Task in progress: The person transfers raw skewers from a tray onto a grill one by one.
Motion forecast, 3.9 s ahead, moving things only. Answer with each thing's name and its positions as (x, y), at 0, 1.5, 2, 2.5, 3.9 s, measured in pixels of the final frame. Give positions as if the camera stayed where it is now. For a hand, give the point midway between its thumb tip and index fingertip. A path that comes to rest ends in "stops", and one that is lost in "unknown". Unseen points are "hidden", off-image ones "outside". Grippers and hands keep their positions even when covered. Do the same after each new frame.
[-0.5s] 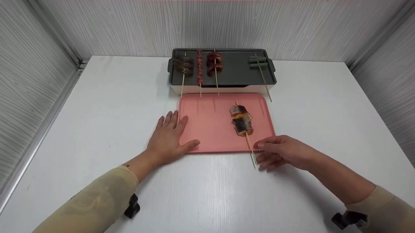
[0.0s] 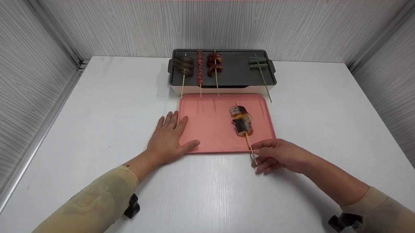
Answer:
fish chunk skewer: (242, 122) (246, 113) (248, 99) (248, 75) (239, 68)
right hand: (250, 147) (255, 144) (258, 132) (251, 105) (237, 86)

